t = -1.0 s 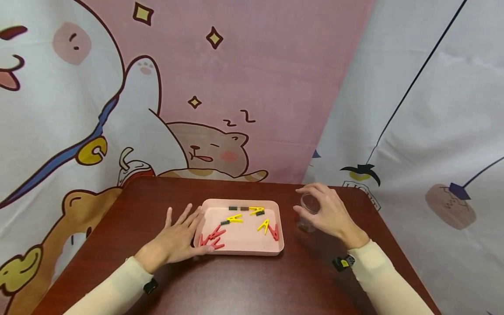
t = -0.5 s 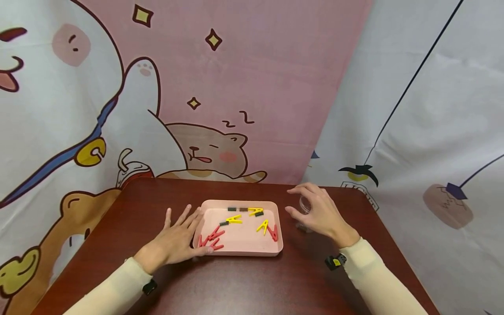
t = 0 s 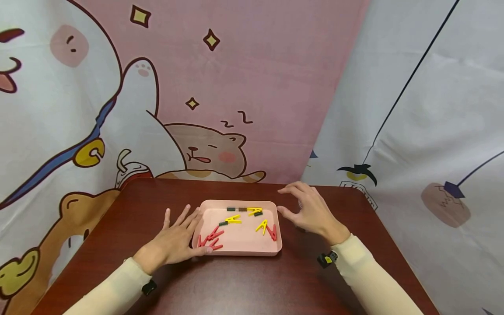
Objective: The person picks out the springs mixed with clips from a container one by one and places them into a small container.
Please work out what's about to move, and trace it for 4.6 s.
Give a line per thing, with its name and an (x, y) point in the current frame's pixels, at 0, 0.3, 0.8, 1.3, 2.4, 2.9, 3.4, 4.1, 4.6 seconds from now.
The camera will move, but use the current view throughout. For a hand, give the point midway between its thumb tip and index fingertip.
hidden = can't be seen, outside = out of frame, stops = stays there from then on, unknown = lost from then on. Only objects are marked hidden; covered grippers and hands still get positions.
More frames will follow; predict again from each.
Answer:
right hand: (284, 202) (279, 202) (272, 201) (263, 203) (243, 211) (236, 221) (229, 226) stops

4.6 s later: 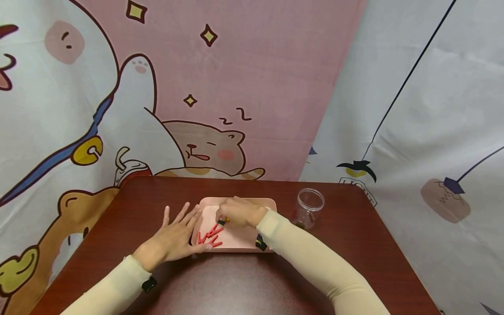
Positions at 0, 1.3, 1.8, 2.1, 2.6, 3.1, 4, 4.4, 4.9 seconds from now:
dark green spring: (221, 222) (220, 217) (226, 220) (233, 221) (242, 219) (248, 218) (271, 210) (286, 204) (301, 196)
right hand: (226, 225) (224, 221) (230, 223) (236, 223) (246, 222) (253, 221) (277, 213) (291, 207) (307, 199)

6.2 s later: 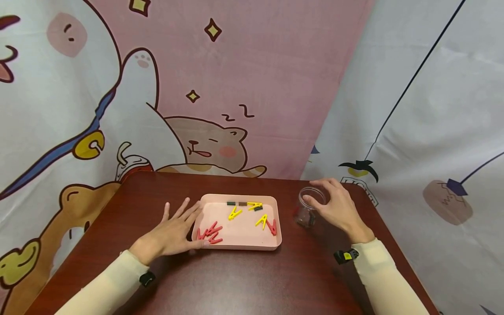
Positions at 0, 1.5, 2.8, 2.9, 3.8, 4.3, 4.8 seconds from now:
right hand: (314, 192) (275, 201) (238, 206) (238, 207) unknown

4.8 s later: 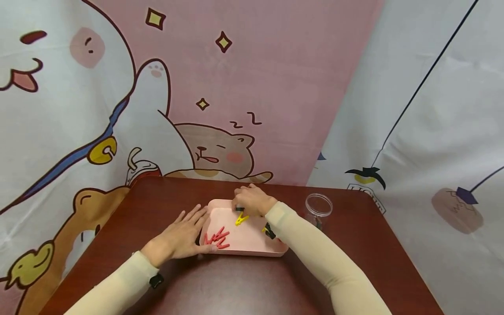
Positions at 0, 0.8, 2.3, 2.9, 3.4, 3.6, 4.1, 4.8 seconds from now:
dark green spring: (239, 209) (244, 208) (261, 200) (275, 197) (297, 197) (303, 195) (314, 195) (317, 201)
right hand: (243, 215) (247, 212) (263, 203) (279, 201) (300, 200) (307, 199) (319, 198) (321, 203)

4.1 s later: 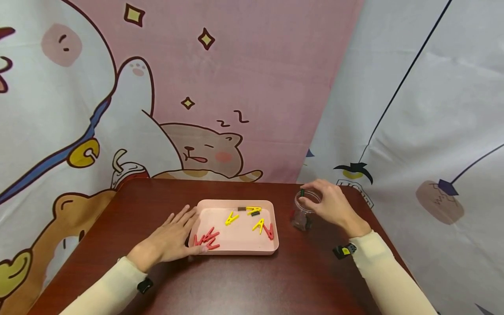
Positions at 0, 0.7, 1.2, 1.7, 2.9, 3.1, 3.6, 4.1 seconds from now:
right hand: (307, 195) (310, 200) (309, 197) (309, 194) (284, 198) (279, 199) (268, 200) (258, 201)

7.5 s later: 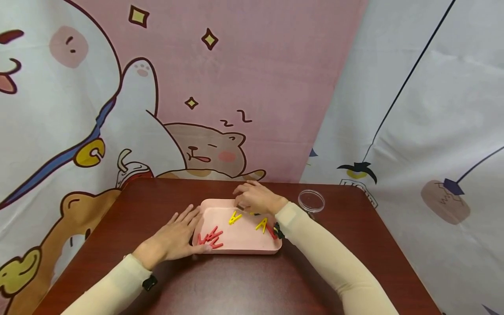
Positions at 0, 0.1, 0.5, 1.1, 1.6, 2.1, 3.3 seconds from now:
brown spring: hidden (239, 207) (240, 206) (242, 208) (252, 206) (266, 203) (302, 194)

